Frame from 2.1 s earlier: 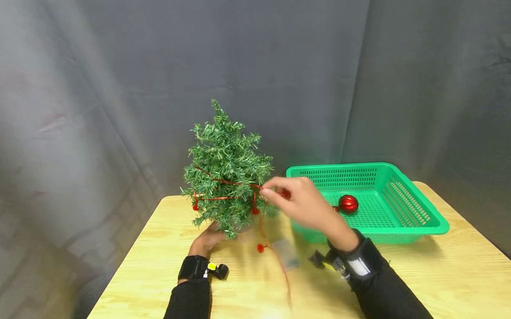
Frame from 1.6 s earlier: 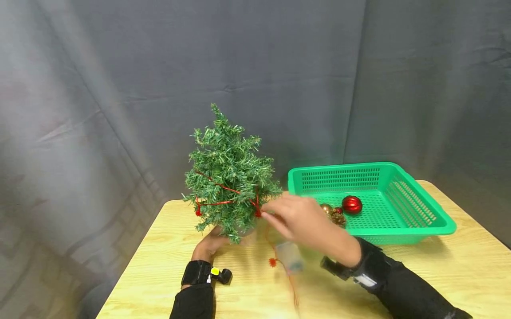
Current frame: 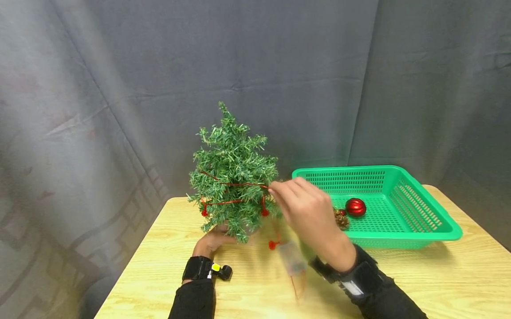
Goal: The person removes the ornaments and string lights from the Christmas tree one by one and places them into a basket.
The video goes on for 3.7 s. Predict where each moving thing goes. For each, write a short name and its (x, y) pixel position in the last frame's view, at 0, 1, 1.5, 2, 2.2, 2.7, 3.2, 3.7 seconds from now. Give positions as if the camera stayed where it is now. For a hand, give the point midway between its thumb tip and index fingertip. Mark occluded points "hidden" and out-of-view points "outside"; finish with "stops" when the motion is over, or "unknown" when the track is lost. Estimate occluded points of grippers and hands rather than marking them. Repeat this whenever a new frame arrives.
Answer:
right hand: (274, 192) (271, 200) (271, 197) (266, 200) stops

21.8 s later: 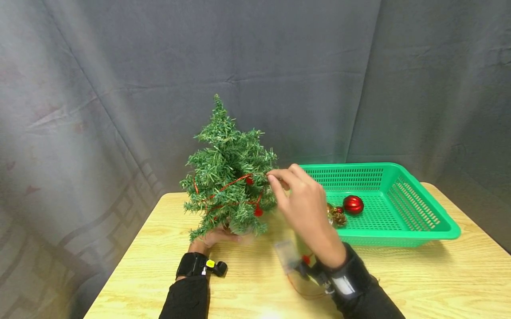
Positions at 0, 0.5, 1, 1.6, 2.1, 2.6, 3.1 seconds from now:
red string lights with pom-poms: (251, 180) (255, 181) (259, 183) stops
right hand: (272, 177) (276, 179) (273, 184) (268, 189) (272, 190) (269, 190) (267, 191)

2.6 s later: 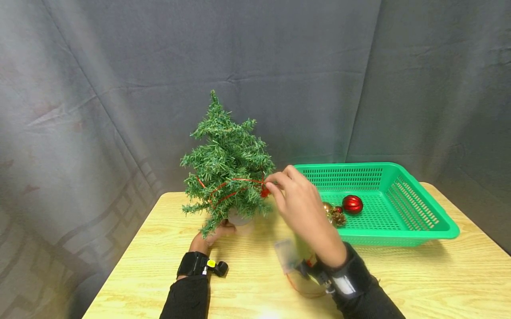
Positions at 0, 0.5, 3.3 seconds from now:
left hand: (236, 214) (235, 212) (243, 226)

